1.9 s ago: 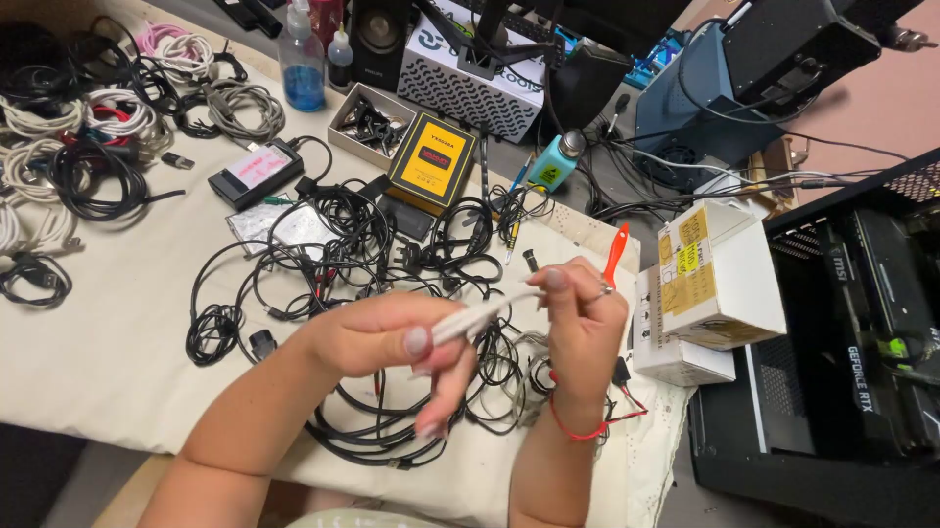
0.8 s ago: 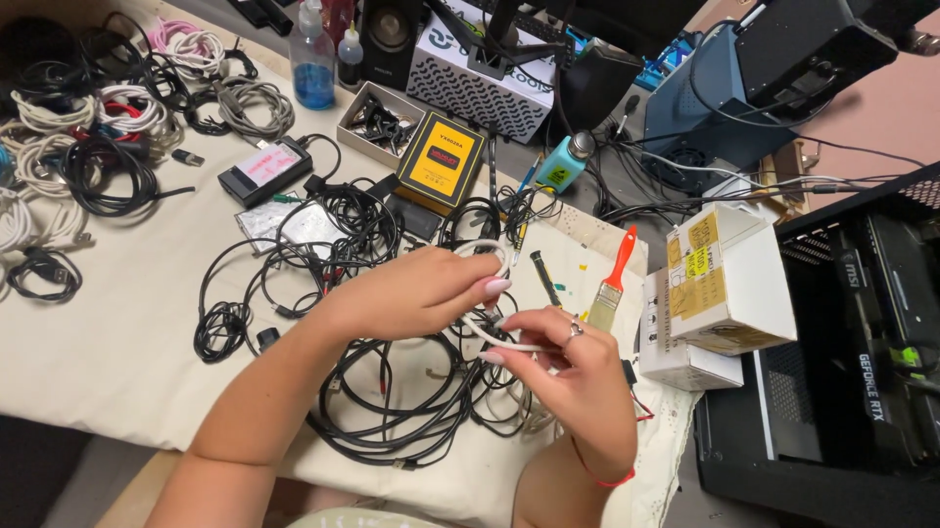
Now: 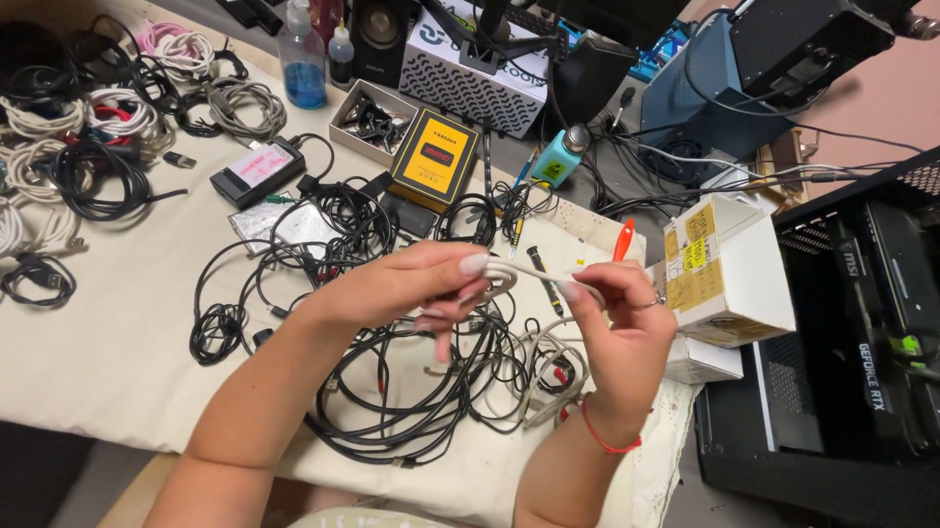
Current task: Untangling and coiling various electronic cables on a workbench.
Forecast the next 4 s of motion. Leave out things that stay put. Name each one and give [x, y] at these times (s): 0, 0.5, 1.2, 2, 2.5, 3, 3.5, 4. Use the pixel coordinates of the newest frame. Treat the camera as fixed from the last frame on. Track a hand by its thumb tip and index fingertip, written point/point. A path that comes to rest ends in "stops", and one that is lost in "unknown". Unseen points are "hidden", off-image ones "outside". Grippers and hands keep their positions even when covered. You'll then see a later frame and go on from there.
white cable: [496, 276] [489, 257] [467, 210] [508, 279] [507, 281] [498, 243] [499, 254] [495, 246]
left hand: [482, 259]/[471, 302] [459, 238]/[459, 279] [446, 212]/[492, 212] [481, 258]/[490, 298] [493, 262]/[483, 305] [490, 239]/[479, 272] [499, 243]/[490, 280] [498, 229]/[483, 263]
right hand: [565, 281]/[579, 275] [650, 290]/[672, 289] [472, 336]/[442, 326] [684, 284]/[614, 224] [520, 252]/[554, 230] [531, 252]/[506, 236] [465, 283]/[505, 286] [543, 247]/[528, 249]

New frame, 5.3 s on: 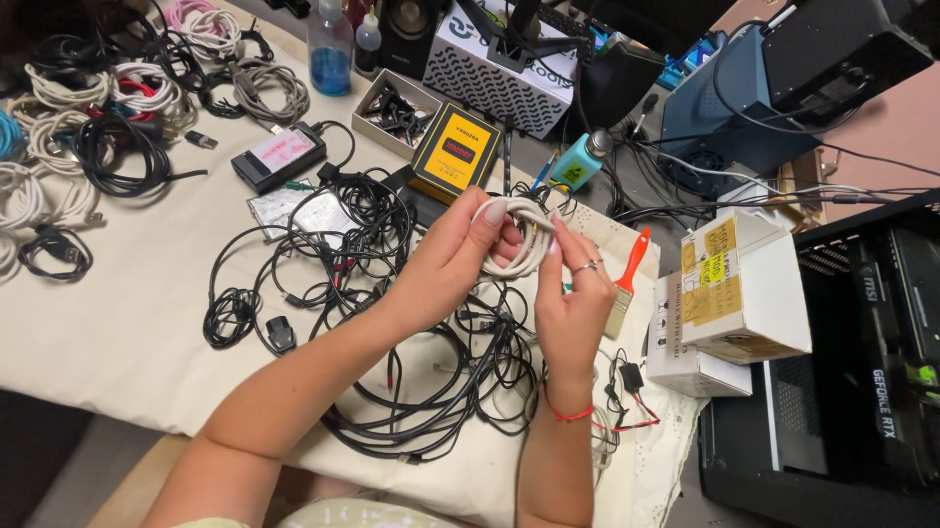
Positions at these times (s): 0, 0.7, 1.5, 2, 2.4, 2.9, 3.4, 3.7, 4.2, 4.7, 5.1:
white cable: [517, 238] [523, 233] [522, 240] [522, 256] [520, 252] [519, 239] [498, 235] [501, 233] [510, 243] [531, 234] [411, 199]
left hand: [498, 207]/[512, 230] [503, 212]/[505, 226] [503, 221]/[495, 234] [506, 231]/[498, 247] [506, 231]/[492, 238] [505, 239]/[486, 231] [491, 199]/[486, 222] [503, 221]/[510, 221] [488, 284]/[504, 251] [510, 262]/[515, 236] [395, 229]/[404, 204]
right hand: [555, 244]/[553, 217] [536, 261]/[547, 241] [537, 263]/[529, 237] [537, 285]/[522, 282] [530, 293]/[517, 289] [506, 259]/[528, 205] [537, 310]/[546, 229] [539, 286]/[524, 236] [513, 312]/[511, 254] [495, 280]/[536, 252] [501, 273]/[531, 248]

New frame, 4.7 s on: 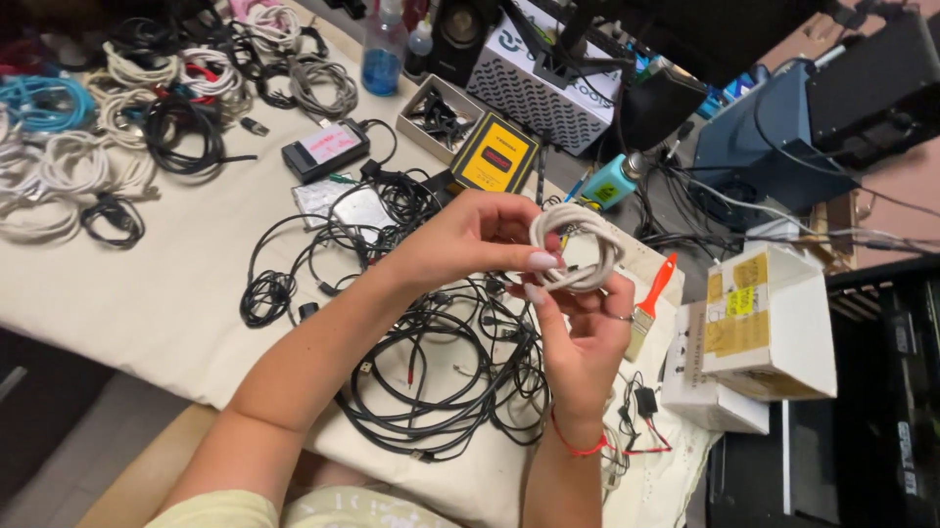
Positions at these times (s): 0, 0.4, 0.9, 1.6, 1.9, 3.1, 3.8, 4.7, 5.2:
white cable: [574, 246] [461, 202] [6, 137] outside hidden hidden hidden hidden hidden
thick grey-beige cable: [613, 458] [613, 458] [613, 458] [613, 458] [613, 458] [630, 410] [848, 424] [626, 182] [581, 156]
red and black alligator clip lead: [642, 415] [642, 415] [642, 415] [642, 415] [642, 415] [642, 415] [729, 426] [620, 383] [678, 389]
left hand: [553, 271]/[558, 246] [442, 229]/[452, 205] [3, 152]/outside outside [256, 198]/[254, 187] [585, 413]/[567, 383] [694, 353]/[697, 356] [507, 164]/[519, 159] [493, 157]/[515, 156]
right hand: [533, 288]/[576, 265] [538, 281]/[570, 260] [559, 267]/[576, 258] [576, 312]/[582, 317] [581, 448]/[569, 431] [572, 487]/[558, 493] [570, 486]/[557, 489] [653, 393]/[648, 374] [581, 319]/[617, 285]

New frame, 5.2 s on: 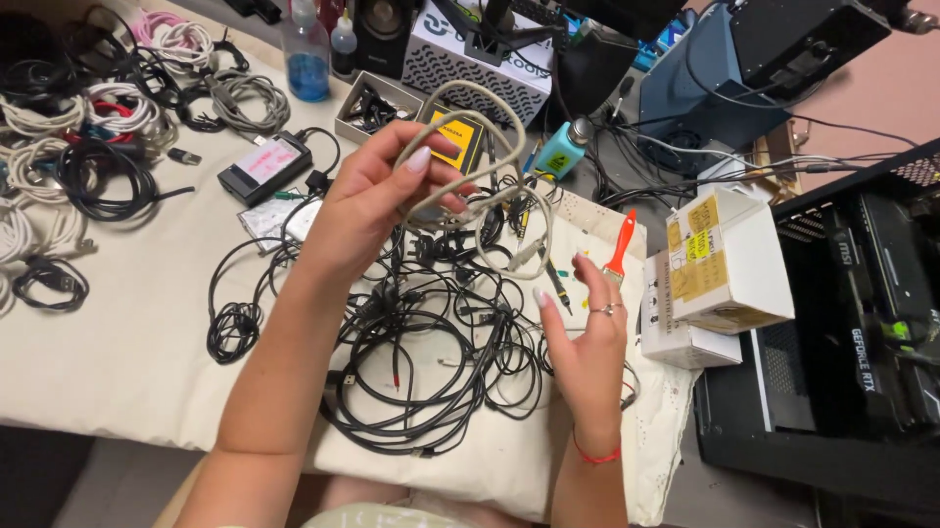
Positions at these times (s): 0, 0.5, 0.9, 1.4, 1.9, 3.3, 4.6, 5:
thick grey-beige cable: [482, 169] [502, 265] [519, 263] [498, 281] [551, 268] [601, 324] [497, 267] [327, 147]
left hand: [426, 159]/[449, 153] [476, 242]/[521, 235] [479, 258]/[512, 248] [493, 245]/[477, 272] [329, 130]/[330, 177] [514, 311]/[481, 314] [443, 218]/[441, 271] [299, 168]/[352, 180]
right hand: [546, 296]/[575, 258] [524, 259]/[524, 212] [572, 304]/[561, 208] [558, 251]/[543, 237] [625, 302]/[624, 294] [651, 289]/[652, 300] [534, 256]/[520, 255] [600, 251]/[577, 251]

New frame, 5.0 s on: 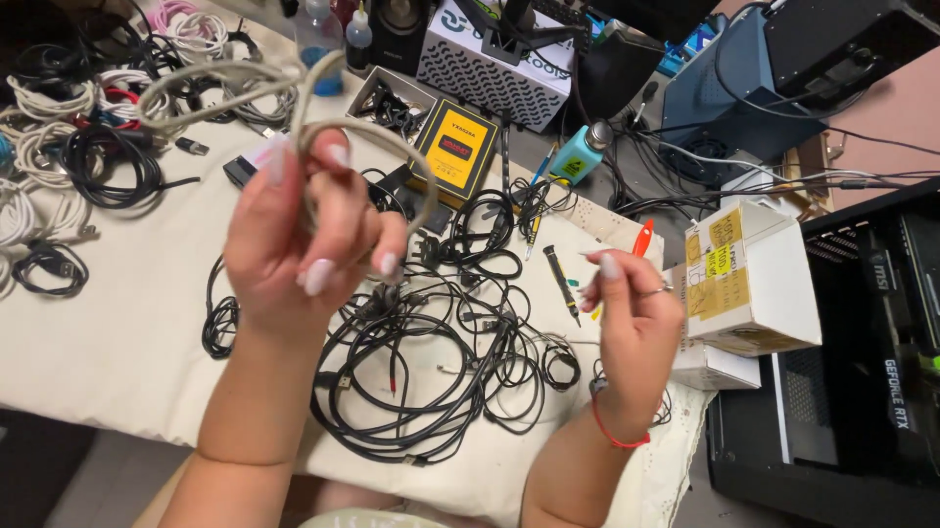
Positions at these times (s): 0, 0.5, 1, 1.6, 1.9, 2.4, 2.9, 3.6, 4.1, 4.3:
thick grey-beige cable: [316, 139] [477, 275] [434, 250] [473, 206] [466, 277] [484, 264] [562, 288] [521, 315] [529, 304] [533, 314]
left hand: [286, 160]/[339, 176] [462, 309]/[499, 373] [314, 231]/[356, 307] [434, 213]/[483, 162] [507, 262]/[530, 214] [494, 240]/[487, 225] [533, 356]/[474, 332] [521, 301]/[467, 336] [528, 289]/[518, 338] [521, 274]/[494, 320]
right hand: [611, 263]/[587, 261] [470, 270]/[502, 209] [601, 255]/[593, 229] [531, 274]/[512, 250] [470, 315]/[491, 338] [561, 314]/[568, 270] [771, 323]/[708, 214] [565, 405]/[529, 279] [547, 310]/[559, 275] [589, 310]/[564, 293]

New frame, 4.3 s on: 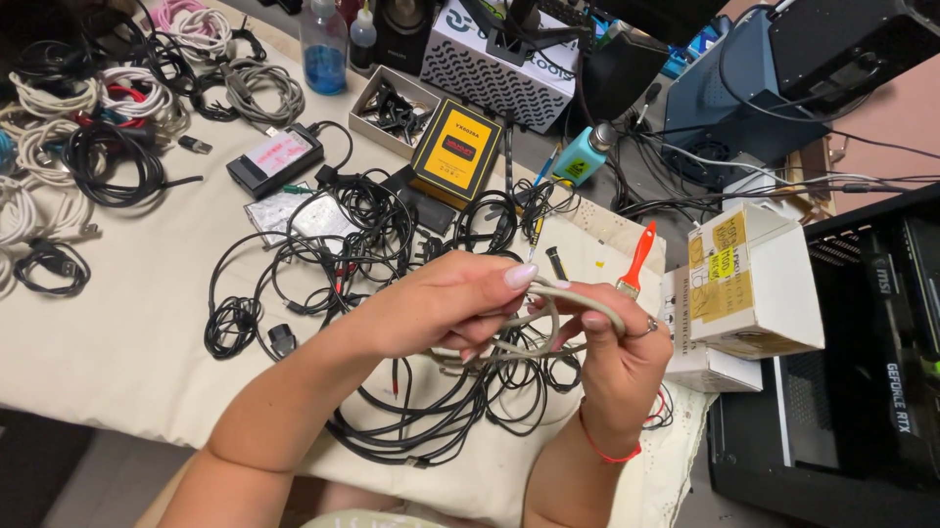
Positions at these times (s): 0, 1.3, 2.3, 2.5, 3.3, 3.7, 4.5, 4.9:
thick grey-beige cable: [536, 315] [518, 269] [494, 274] [517, 268] [590, 308] [512, 305] [493, 202] [527, 258]
left hand: [525, 275]/[497, 321] [545, 315]/[526, 299] [537, 261]/[510, 257] [540, 274]/[518, 265] [550, 334]/[511, 327] [472, 279]/[461, 318] [471, 209]/[504, 204] [527, 269]/[507, 271]
right hand: [592, 312]/[567, 295] [506, 293]/[500, 299] [538, 316]/[538, 312] [601, 299]/[593, 279] [818, 305]/[760, 291] [781, 299]/[762, 299] [459, 338]/[461, 346] [578, 404]/[558, 377]

